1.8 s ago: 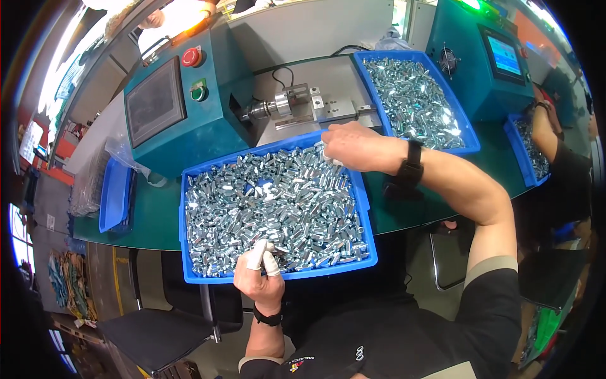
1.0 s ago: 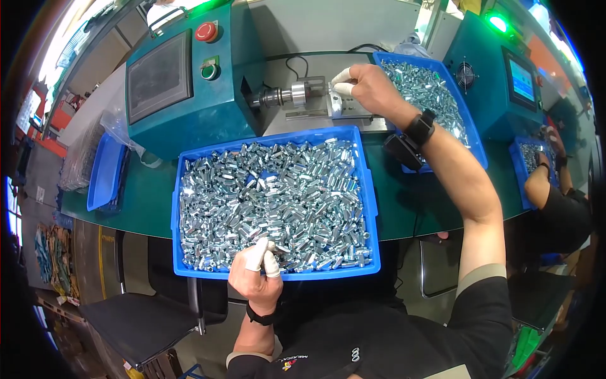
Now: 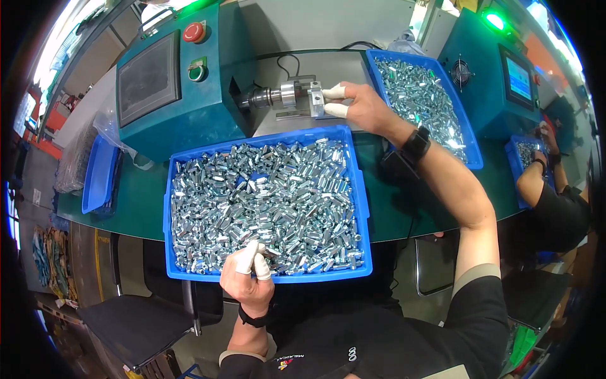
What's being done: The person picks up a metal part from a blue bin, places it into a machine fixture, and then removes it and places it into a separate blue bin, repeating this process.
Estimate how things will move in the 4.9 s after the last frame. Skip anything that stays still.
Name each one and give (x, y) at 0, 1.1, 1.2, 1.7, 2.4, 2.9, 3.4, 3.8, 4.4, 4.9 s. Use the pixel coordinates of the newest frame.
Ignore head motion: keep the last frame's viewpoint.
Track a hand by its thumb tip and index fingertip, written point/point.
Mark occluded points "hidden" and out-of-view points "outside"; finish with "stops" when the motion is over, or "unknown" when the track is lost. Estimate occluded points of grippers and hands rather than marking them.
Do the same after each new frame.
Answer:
sliding metal fixture block: (317, 100) (303, 102) (302, 101) (310, 99) (328, 101) (328, 101) (328, 101) (328, 101) (324, 100) (305, 102)
small silver metal part: hidden hidden hidden hidden hidden (322, 154) (332, 78) (325, 85) (320, 88) hidden
right hand: (326, 108)/(320, 95) (316, 112)/(304, 100) (316, 112)/(304, 99) (319, 105)/(311, 95) (355, 76)/(361, 67) (334, 155)/(325, 153) (334, 83)/(332, 73) (330, 88)/(330, 83) (333, 103)/(333, 95) (321, 111)/(311, 99)

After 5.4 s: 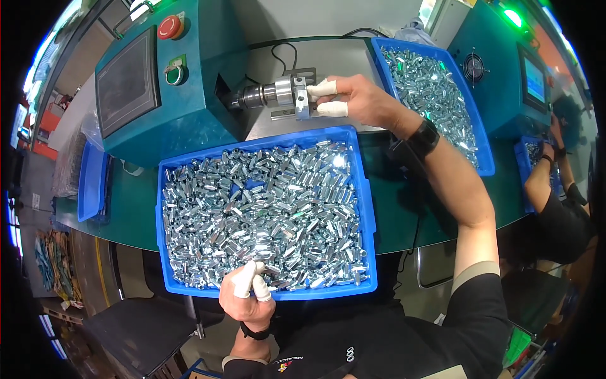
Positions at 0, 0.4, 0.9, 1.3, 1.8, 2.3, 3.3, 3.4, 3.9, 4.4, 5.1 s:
sliding metal fixture block: (301, 99) (304, 97) (329, 102) (329, 102) (329, 102) (329, 102) (329, 102) (324, 101) (303, 102) (303, 99) (314, 100)
small silver metal part: hidden hidden hidden hidden (329, 164) (333, 75) (324, 83) (321, 83) hidden hidden (303, 84)
right hand: (319, 111)/(307, 95) (317, 99)/(308, 91) (313, 81)/(325, 66) (396, 73)/(400, 60) (341, 175)/(329, 170) (338, 76)/(340, 69) (336, 96)/(334, 84) (334, 96)/(333, 87) (318, 108)/(307, 90) (319, 105)/(308, 91) (324, 96)/(319, 92)

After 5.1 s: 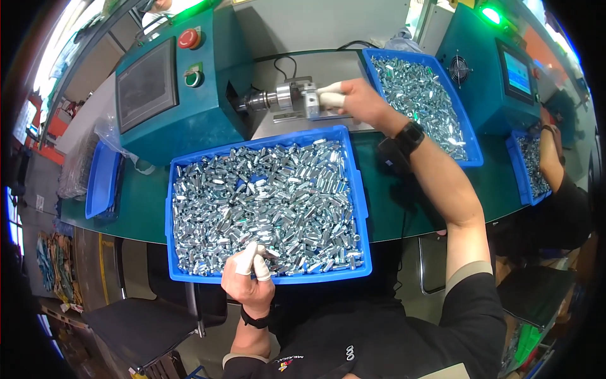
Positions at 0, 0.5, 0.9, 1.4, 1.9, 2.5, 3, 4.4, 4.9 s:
sliding metal fixture block: (312, 102) (326, 104) (326, 104) (326, 104) (326, 104) (326, 104) (323, 106) (302, 102) (322, 102)
small silver metal part: (303, 91) (311, 81) hidden hidden hidden hidden hidden hidden hidden
small silver metal part: hidden hidden hidden hidden (326, 83) (323, 85) (320, 89) hidden (312, 90)
right hand: (322, 100)/(317, 98) (313, 85)/(324, 71) (405, 84)/(409, 70) (330, 146)/(322, 140) (331, 82)/(332, 75) (328, 86)/(329, 80) (334, 94)/(327, 82) (314, 109)/(305, 98) (320, 91)/(317, 91)

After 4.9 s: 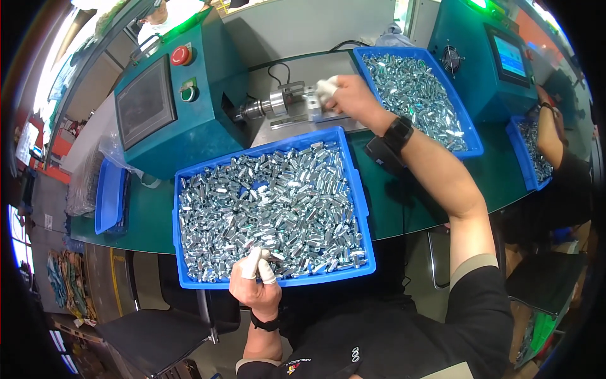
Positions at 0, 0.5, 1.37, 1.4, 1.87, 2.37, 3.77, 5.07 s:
sliding metal fixture block: (313, 106) (317, 107) (317, 107) (317, 107) (317, 107) (317, 107) (317, 107) (294, 106)
small silver metal part: hidden hidden (332, 161) (332, 161) (333, 156) (325, 85) (314, 91) hidden
right hand: (312, 95)/(309, 95) (306, 87)/(315, 76) (347, 163)/(340, 161) (345, 163)/(339, 162) (338, 159)/(336, 152) (329, 85)/(329, 78) (323, 96)/(323, 90) (310, 112)/(301, 104)

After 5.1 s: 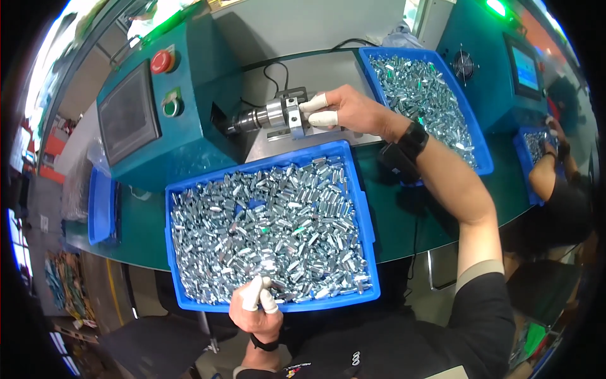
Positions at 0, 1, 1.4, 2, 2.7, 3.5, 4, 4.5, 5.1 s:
sliding metal fixture block: (294, 117) (298, 117) (315, 121) (315, 121) (315, 121) (315, 121) (315, 121) (315, 121) (309, 117)
small silver metal part: hidden hidden hidden hidden hidden (326, 115) (310, 99) (309, 101) (300, 102)
right hand: (312, 122)/(302, 111) (312, 119)/(303, 111) (307, 96)/(314, 91) (305, 102)/(308, 97) (354, 159)/(355, 149) (332, 127)/(329, 120) (314, 97)/(315, 93) (323, 110)/(314, 94) (321, 116)/(313, 103)

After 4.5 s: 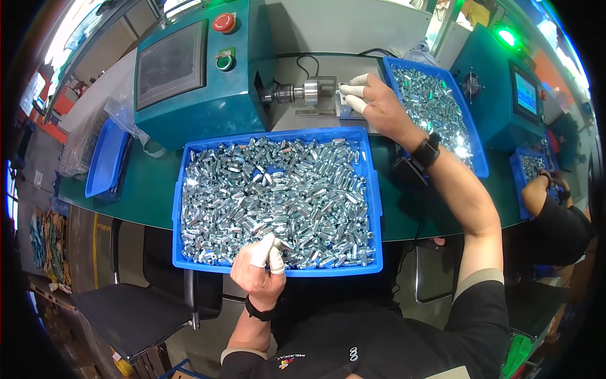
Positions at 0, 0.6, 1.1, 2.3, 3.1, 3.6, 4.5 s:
sliding metal fixture block: (344, 104) (338, 101) (325, 101) (345, 102) stops
small silver metal part: (338, 90) (330, 90) hidden (337, 91) (401, 77) hidden hidden
right hand: (349, 100)/(343, 85) (346, 104)/(340, 94) (335, 105)/(327, 98) (354, 90)/(350, 95) (398, 86)/(406, 74) (369, 177)/(362, 170) (379, 137)/(369, 131)

